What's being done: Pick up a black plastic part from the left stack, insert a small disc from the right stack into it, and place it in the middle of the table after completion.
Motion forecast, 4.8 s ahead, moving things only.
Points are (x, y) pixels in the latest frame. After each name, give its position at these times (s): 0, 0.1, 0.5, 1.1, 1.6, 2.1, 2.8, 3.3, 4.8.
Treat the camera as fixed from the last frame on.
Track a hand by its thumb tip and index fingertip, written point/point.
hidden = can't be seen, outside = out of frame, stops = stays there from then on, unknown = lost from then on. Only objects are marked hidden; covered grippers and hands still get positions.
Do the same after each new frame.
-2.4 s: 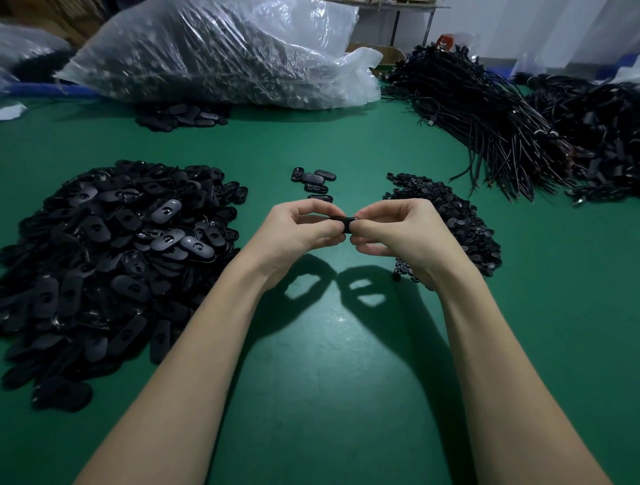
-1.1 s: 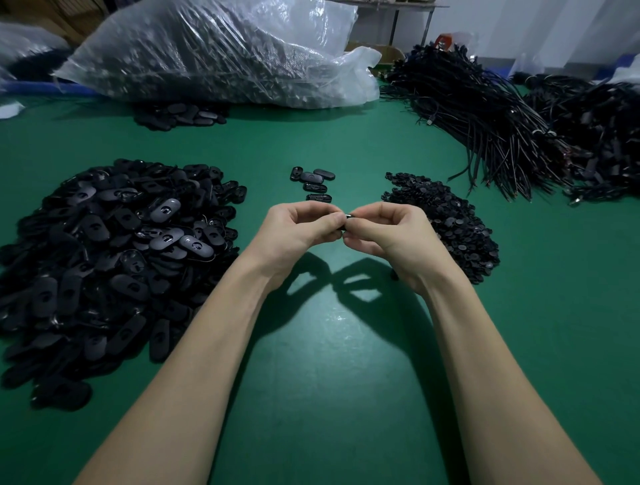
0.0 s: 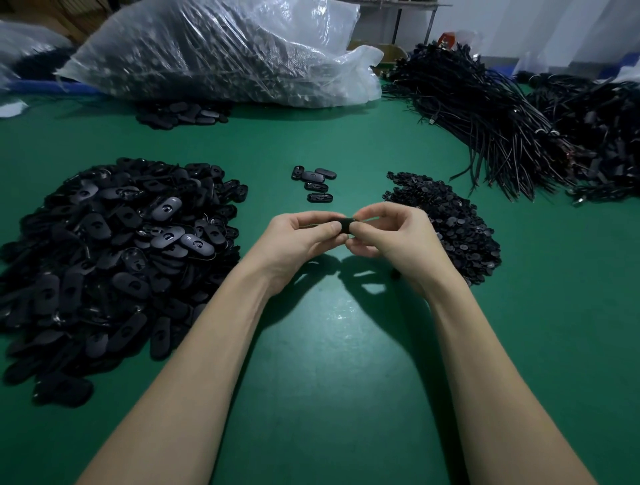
black oval plastic part: (346, 225) (346, 221) (343, 217) (341, 216) (344, 215) (345, 217) (347, 217) (345, 218) (316, 186)
left hand: (337, 229)/(343, 222) (335, 225)/(341, 217) (334, 213)/(343, 214) (337, 216)/(342, 214) (338, 211)/(342, 211) (341, 214)/(346, 213) (339, 223)/(343, 216) (338, 224)/(342, 218) (319, 211)/(316, 216)
right hand: (350, 229)/(356, 223) (353, 225)/(356, 216) (351, 221)/(356, 216) (350, 219)/(348, 216) (356, 213)/(354, 213) (354, 217)/(353, 216) (349, 219)/(349, 219) (350, 220)/(354, 220) (322, 180)/(321, 177)

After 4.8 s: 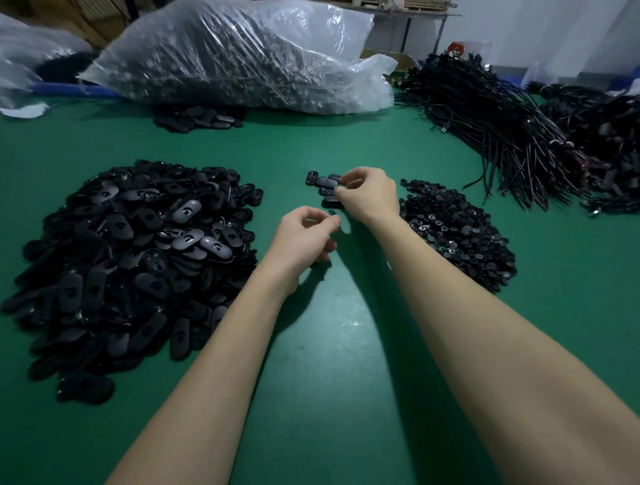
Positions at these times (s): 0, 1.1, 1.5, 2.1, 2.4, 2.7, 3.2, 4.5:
black oval plastic part: hidden hidden hidden (259, 178) (355, 225) (350, 237) (349, 227) (353, 226)
small black disc: hidden hidden hidden hidden hidden hidden (405, 240) (368, 217)
right hand: (338, 186)/(337, 183) (251, 206)/(245, 213) unknown

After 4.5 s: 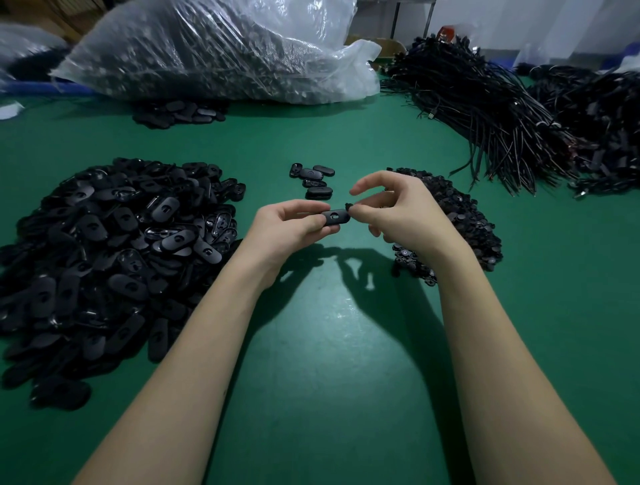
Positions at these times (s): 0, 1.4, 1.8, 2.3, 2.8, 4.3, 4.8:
small black disc: (349, 207) (337, 217) hidden hidden hidden hidden hidden
right hand: (354, 207)/(352, 199) (339, 211)/(348, 208) (332, 220)/(338, 220) (335, 219)/(339, 221) (331, 225)/(338, 226) (220, 238)/(220, 232) (236, 234)/(224, 227)

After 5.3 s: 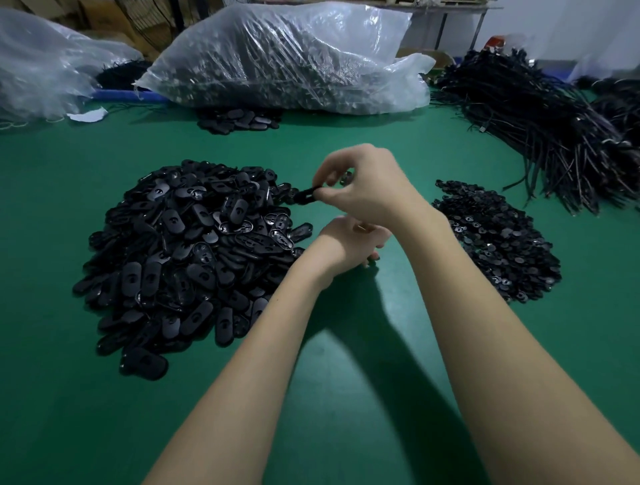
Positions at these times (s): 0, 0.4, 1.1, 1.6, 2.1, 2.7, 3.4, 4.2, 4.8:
black oval plastic part: (309, 195) (398, 229) (393, 230) (379, 221) (383, 224) (395, 220) (400, 220) (399, 225) (398, 227)
small black disc: hidden hidden hidden (463, 236) (454, 232) (409, 221) (405, 219) hidden hidden
left hand: (376, 233)/(379, 237) (385, 234)/(386, 228) (381, 239)/(386, 228) (377, 227)/(380, 219) (374, 221)/(382, 222) (383, 217)/(387, 214) (393, 218)/(399, 215) (391, 230)/(396, 224) (389, 232)/(396, 226)
right hand: (316, 191)/(312, 189) (408, 236)/(409, 230) (466, 249)/(458, 246) (468, 236)/(464, 237) (454, 234)/(452, 230) (411, 225)/(413, 223) (412, 214)/(415, 215) (396, 220)/(407, 224) (401, 226)/(404, 228)

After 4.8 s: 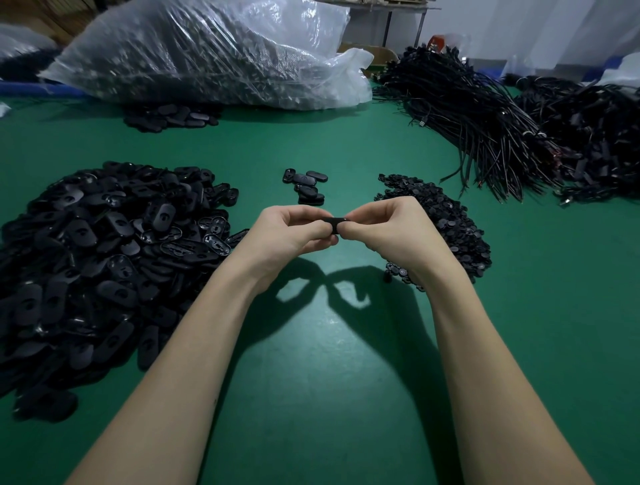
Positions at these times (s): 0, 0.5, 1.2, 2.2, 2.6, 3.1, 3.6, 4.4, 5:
black oval plastic part: (335, 224) (333, 226) (329, 227) hidden hidden hidden (323, 190) stops
black oval plastic part: (239, 237) (239, 237) (239, 237) (239, 237) (262, 216) (294, 187) (341, 236) (331, 220) (334, 217)
small black disc: hidden hidden hidden hidden hidden hidden hidden (393, 249) (385, 223)
left hand: (328, 229)/(334, 223) (327, 232)/(331, 227) (324, 225)/(317, 219) (325, 226)/(318, 230) unknown
right hand: (339, 223)/(343, 225) (334, 227)/(340, 230) (334, 221)/(338, 219) (263, 198)/(260, 199) (245, 239)/(242, 223) (302, 191)/(300, 186) (353, 225)/(341, 208) (395, 243)/(396, 244) (386, 220)/(389, 224)

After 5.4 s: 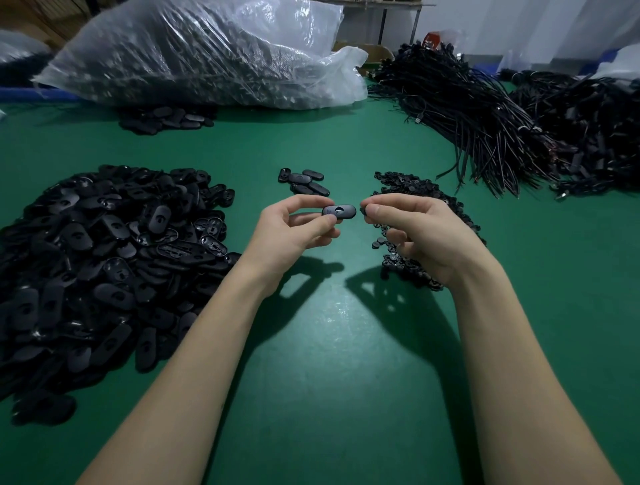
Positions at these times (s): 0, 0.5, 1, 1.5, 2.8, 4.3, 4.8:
black oval plastic part: (339, 212) (343, 212) (340, 215) (341, 222) (335, 230) hidden (299, 190)
small black disc: (363, 209) (350, 212) (344, 214) hidden hidden hidden hidden
left hand: (332, 221)/(332, 206) (341, 222)/(340, 205) (337, 225)/(340, 209) (335, 229)/(334, 217) (334, 234)/(339, 229) unknown
right hand: (367, 209)/(363, 209) (354, 208)/(356, 208) (347, 206)/(358, 203) (349, 218)/(350, 219) (337, 234)/(348, 237) (225, 226)/(225, 224) (219, 244)/(222, 237)

